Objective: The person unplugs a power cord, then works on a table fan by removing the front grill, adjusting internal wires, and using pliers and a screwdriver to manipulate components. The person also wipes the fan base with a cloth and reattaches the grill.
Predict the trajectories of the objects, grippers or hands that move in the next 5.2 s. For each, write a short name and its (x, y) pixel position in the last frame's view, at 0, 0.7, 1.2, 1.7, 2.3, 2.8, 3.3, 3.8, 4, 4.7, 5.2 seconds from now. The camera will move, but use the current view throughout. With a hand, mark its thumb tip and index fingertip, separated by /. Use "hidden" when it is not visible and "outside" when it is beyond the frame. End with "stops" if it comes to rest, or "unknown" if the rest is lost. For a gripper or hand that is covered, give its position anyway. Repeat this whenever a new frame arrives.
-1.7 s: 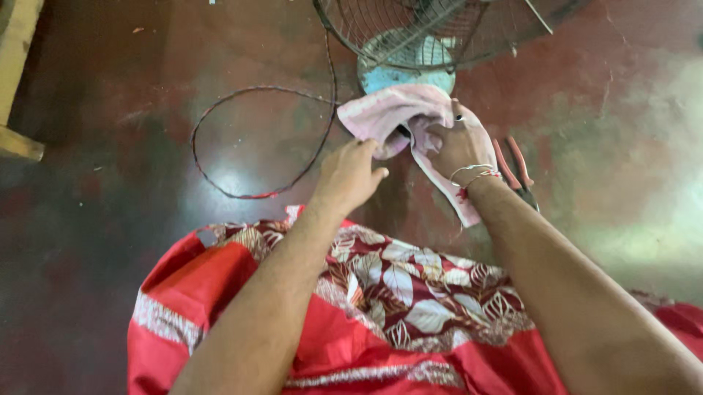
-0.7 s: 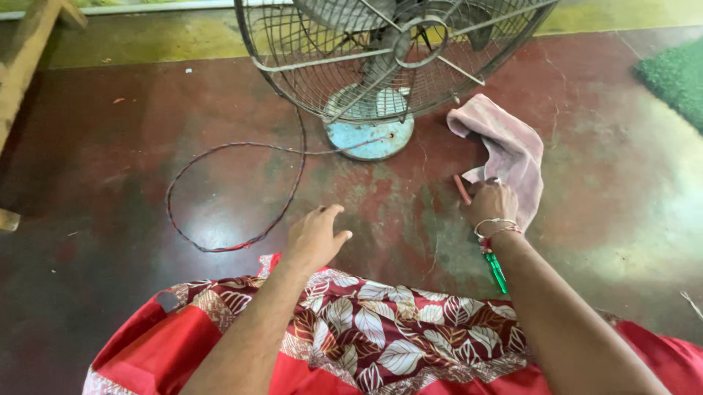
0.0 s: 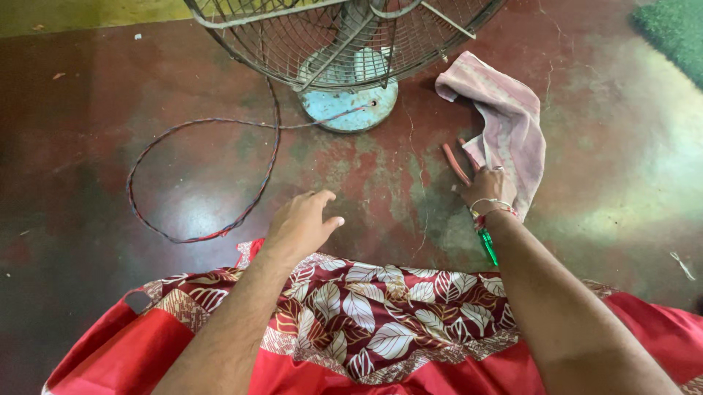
table fan with wire grill and blue base: (351, 33) (351, 33) (351, 33) outside outside outside (367, 19) (381, 34) (366, 18) outside outside
red-handled pliers: (461, 173) (394, 192) (418, 203) stops
left hand: (341, 223)/(331, 199) (337, 225)/(327, 207) (308, 137)/(284, 124) (208, 28)/(241, 36) (211, 39)/(233, 34) (333, 119)/(314, 81) (326, 167)/(315, 146) (328, 208)/(318, 167) (329, 217)/(312, 168) (414, 89)/(403, 59) unknown
right hand: (454, 189)/(482, 177) (395, 211)/(402, 178) (442, 101)/(451, 94) (502, 8)/(455, 18) (418, 84)/(418, 73) (347, 63)/(351, 46) (355, 162)/(358, 166) (360, 140)/(362, 144) (353, 167)/(364, 138) (592, 74)/(595, 46) unknown

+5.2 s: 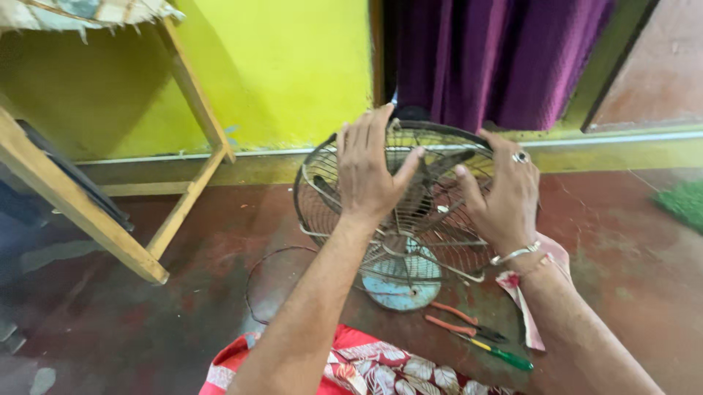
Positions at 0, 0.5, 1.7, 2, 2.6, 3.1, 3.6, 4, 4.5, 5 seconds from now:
table fan with wire grill and blue base: (404, 203) (404, 201) (390, 205) (387, 205) (388, 206) (406, 204) (412, 204) (418, 199) (391, 198) (374, 197)
left hand: (422, 148)/(390, 105) (405, 133)/(399, 116) (391, 185)/(344, 153) (405, 197)/(346, 162) (403, 198)/(349, 158) (418, 207)/(380, 166) (406, 202)/(392, 171) (421, 149)/(416, 120) (516, 183)/(509, 168) (486, 184)/(479, 183)
right hand: (461, 168)/(485, 132) (464, 167)/(489, 137) (519, 214)/(505, 211) (500, 224)/(495, 227) (496, 233)/(490, 229) (524, 212)/(524, 204) (537, 188)/(540, 172) (544, 169)/(541, 152) (518, 212)/(517, 192) (487, 220)/(491, 204)

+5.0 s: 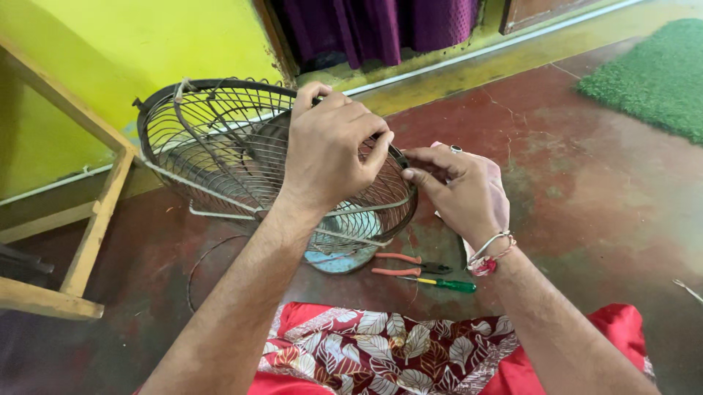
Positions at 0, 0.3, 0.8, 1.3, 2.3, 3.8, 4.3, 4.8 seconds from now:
red-handled pliers: (414, 267) (414, 267) (414, 267) (414, 267) (419, 262) (461, 182) (441, 187) (443, 188)
left hand: (388, 134)/(379, 136) (387, 134)/(378, 138) (393, 138)/(378, 143) (394, 144)/(382, 147) (406, 273)/(402, 267) (400, 162)/(394, 127) (406, 133)/(387, 109) (401, 145)/(392, 111)
right hand: (407, 174)/(408, 153) (404, 172)/(406, 158) (411, 170)/(413, 157) (448, 174)/(447, 181) (420, 242)/(430, 239) (455, 198)/(450, 189) (442, 202)/(433, 203) (449, 199)/(435, 205)

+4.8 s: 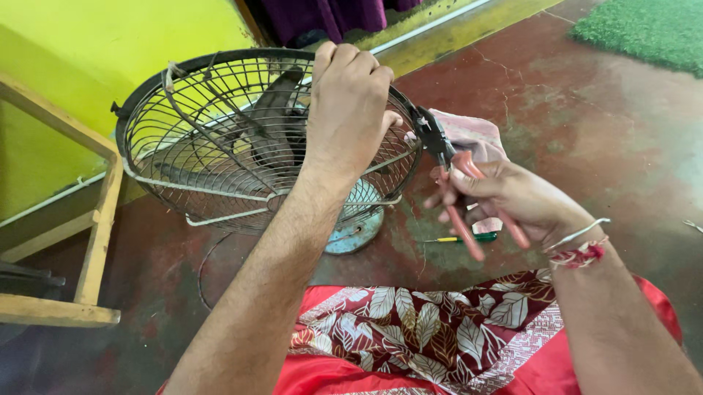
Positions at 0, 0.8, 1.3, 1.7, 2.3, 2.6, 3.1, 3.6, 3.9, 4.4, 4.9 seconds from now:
table fan with wire grill and blue base: (277, 145) (276, 145) (279, 146) (278, 147) (287, 136) (287, 149) (287, 149) (298, 164) (297, 172) (294, 180) (296, 180)
red-handled pliers: (454, 170) (459, 159) (460, 148) (463, 164) (434, 204) (427, 212) (431, 214) (461, 223) stops
left hand: (398, 120)/(385, 82) (396, 109)/(389, 64) (402, 113)/(397, 46) (412, 114)/(404, 84) (414, 74)/(412, 70) (438, 119)/(432, 99) (363, 257)/(360, 255) (377, 221)/(385, 218) (388, 217)/(394, 213) (386, 217)/(392, 218) (386, 216)/(389, 220)
right hand: (457, 175)/(442, 182) (452, 183)/(466, 200) (456, 168)/(468, 172) (454, 169)/(455, 184) (430, 204)/(441, 223) (423, 216)/(434, 219) (418, 217)/(428, 207) (409, 221)/(420, 211) (412, 209)/(410, 207) (410, 206)/(407, 204) (412, 203)/(409, 203)

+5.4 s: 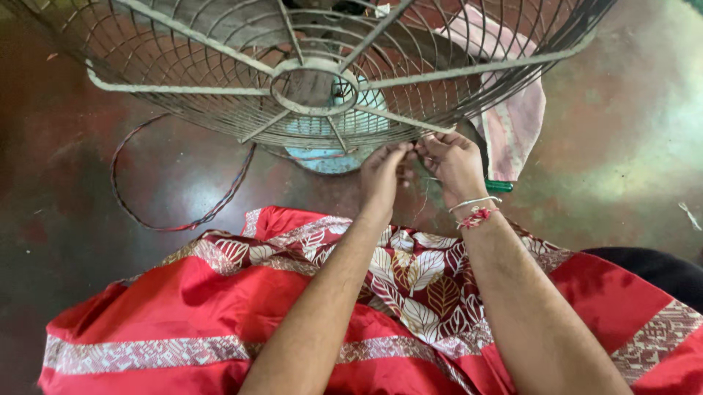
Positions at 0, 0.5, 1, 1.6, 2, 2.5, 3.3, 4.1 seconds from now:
table fan with wire grill and blue base: (319, 64) (332, 64) (338, 61) (339, 61) (342, 61) (348, 61) (343, 60) (341, 64)
left hand: (402, 147)/(409, 148) (425, 137)/(423, 136) (419, 138)/(419, 137) (414, 142)/(416, 141) (416, 148)/(416, 144) (415, 150)/(415, 146) (418, 147)/(418, 143) (417, 144)/(419, 146)
right hand: (428, 136)/(425, 137) (431, 140)/(432, 140) (431, 137)/(428, 135) (429, 134)/(424, 137) (431, 138)/(434, 139) (436, 141)/(440, 139) (428, 145)/(428, 139) (436, 141)/(435, 136)

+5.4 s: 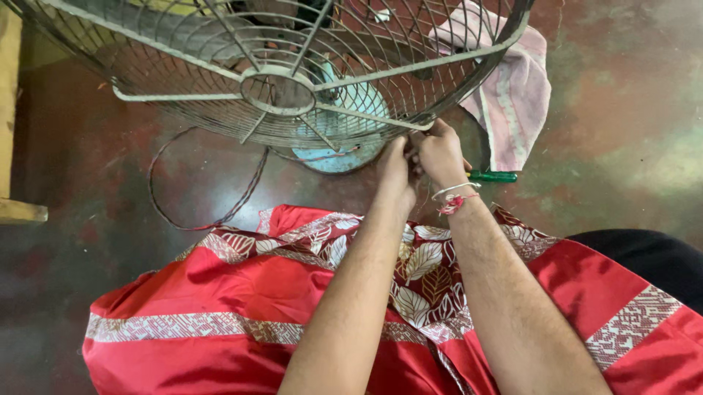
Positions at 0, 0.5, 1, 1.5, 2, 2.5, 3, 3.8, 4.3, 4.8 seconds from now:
table fan with wire grill and blue base: (288, 66) (288, 68) (291, 71) (293, 63) (296, 71) (292, 80) (291, 87) (287, 82) (284, 77) (285, 71)

